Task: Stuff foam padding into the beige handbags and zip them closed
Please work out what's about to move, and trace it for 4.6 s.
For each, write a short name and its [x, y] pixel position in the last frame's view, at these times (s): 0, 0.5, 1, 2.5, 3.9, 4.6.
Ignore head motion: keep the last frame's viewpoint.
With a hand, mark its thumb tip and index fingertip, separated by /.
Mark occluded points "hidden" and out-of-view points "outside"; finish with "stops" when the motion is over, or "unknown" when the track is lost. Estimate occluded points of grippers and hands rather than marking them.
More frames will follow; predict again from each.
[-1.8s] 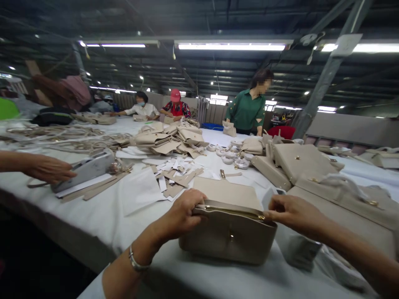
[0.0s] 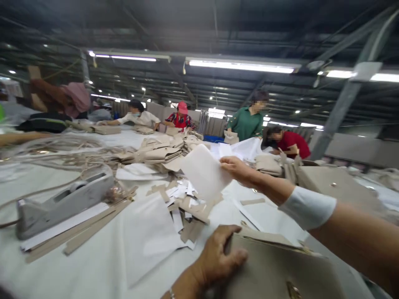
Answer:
beige handbag with gold clasp: [284, 270] outside outside outside outside outside
white foam sheet: [205, 172] [352, 298] outside outside outside outside
left hand: [247, 257]/[240, 230] [269, 240]/[265, 236] outside/[318, 267] outside outside outside
right hand: [223, 167]/[217, 171] outside/[367, 284] unknown

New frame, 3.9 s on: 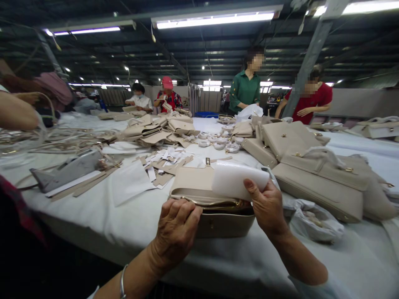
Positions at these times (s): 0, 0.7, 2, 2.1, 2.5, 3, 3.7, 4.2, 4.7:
beige handbag with gold clasp: [212, 212] [214, 218] [208, 222] [208, 221] [207, 221] [204, 222] [203, 221] [204, 222] [199, 222]
white foam sheet: [237, 181] [233, 188] [221, 215] [219, 214] [215, 203] [204, 211] [210, 206] stops
left hand: [194, 216]/[203, 211] [191, 223]/[194, 218] [187, 233]/[201, 221] [187, 232]/[202, 218] [185, 227]/[194, 223] [189, 225]/[194, 223] [185, 224]/[187, 216] [187, 223]/[189, 218] [189, 226]/[187, 222]
right hand: [246, 181]/[246, 176] [239, 192]/[245, 185] [232, 225]/[229, 214] [232, 225]/[228, 211] [232, 208]/[228, 198] [212, 213]/[206, 212] [222, 210]/[210, 197] [223, 209]/[222, 214] [219, 211]/[222, 211]

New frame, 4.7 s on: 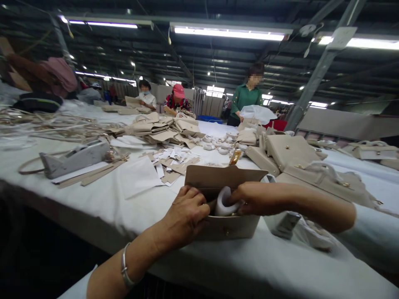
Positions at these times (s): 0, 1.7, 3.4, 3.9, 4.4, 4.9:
beige handbag with gold clasp: [223, 218] [220, 220] [219, 220] [215, 219] [216, 217] [219, 210]
left hand: [208, 222]/[205, 218] [194, 206]/[203, 193] [195, 208]/[192, 214] [195, 207]/[190, 212] [200, 205]/[199, 205] [204, 196]/[194, 202]

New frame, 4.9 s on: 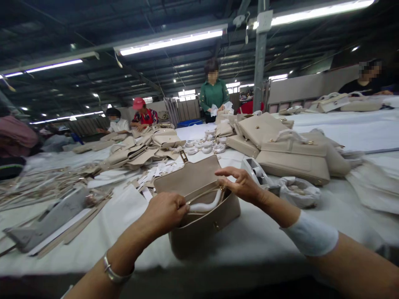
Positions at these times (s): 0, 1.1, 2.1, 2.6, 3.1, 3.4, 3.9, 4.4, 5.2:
beige handbag with gold clasp: [203, 213] [210, 209] [209, 212] [214, 208] [209, 183] [210, 181] [207, 180] [214, 197] [210, 200]
white foam sheet: [204, 205] hidden [220, 201] hidden hidden hidden hidden [210, 191] [206, 192]
left hand: [186, 205]/[179, 215] [217, 194]/[214, 200] [217, 213]/[222, 213] unknown
right hand: [218, 181]/[214, 176] [240, 191]/[225, 193] [236, 195]/[229, 197] [238, 196]/[233, 198] [236, 194]/[229, 193] [232, 193]/[226, 190] [230, 191]/[224, 187] [231, 188]/[227, 185] [228, 188]/[225, 187]

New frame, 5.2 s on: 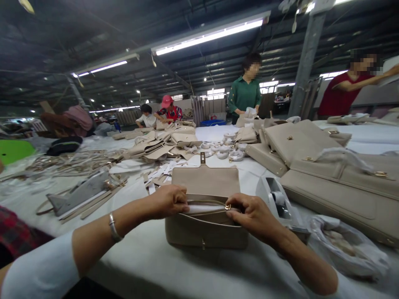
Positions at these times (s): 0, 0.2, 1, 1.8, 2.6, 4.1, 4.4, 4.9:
beige handbag with gold clasp: [206, 220] [209, 222] [201, 223] [196, 223] [196, 221] [202, 223] [199, 217] [199, 218]
white foam sheet: [204, 208] [209, 211] [183, 206] [178, 210] [195, 208] [220, 205] [220, 208] [185, 202]
left hand: [190, 206]/[184, 210] [189, 210]/[185, 211] [177, 205]/[181, 202] [168, 209]/[168, 214] [173, 208]/[170, 212] [215, 215]/[215, 216] [213, 209]/[214, 213] [229, 214]/[228, 211]
right hand: [231, 212]/[228, 209] [232, 214]/[229, 210] [191, 206]/[188, 205] [196, 212]/[190, 217] [210, 201]/[209, 200] [227, 223]/[232, 208] [227, 220]/[235, 214] [234, 220]/[231, 218]

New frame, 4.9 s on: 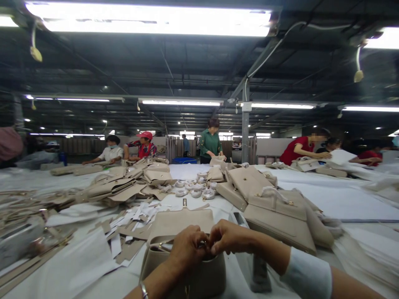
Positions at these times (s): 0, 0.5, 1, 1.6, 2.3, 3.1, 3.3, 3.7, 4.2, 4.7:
beige handbag with gold clasp: [183, 262] [184, 263] [189, 266] [184, 273] [183, 278] [181, 278] [179, 276] [181, 274] [181, 277] [182, 269]
left hand: [209, 251]/[208, 249] [200, 240]/[203, 242] [189, 237]/[186, 239] [157, 240]/[156, 247] [155, 248]/[157, 250] [160, 252]/[159, 257] [152, 251]/[159, 256] [168, 259]/[161, 248] [165, 257]/[171, 248] [164, 246]/[165, 247]
right hand: [214, 253]/[212, 253] [210, 248]/[213, 243] [217, 252]/[216, 248] [218, 259]/[217, 259] [170, 261]/[176, 252] [169, 262]/[177, 254] [170, 263]/[177, 254] [169, 257]/[179, 251] [167, 252]/[177, 257] [169, 247]/[179, 253]

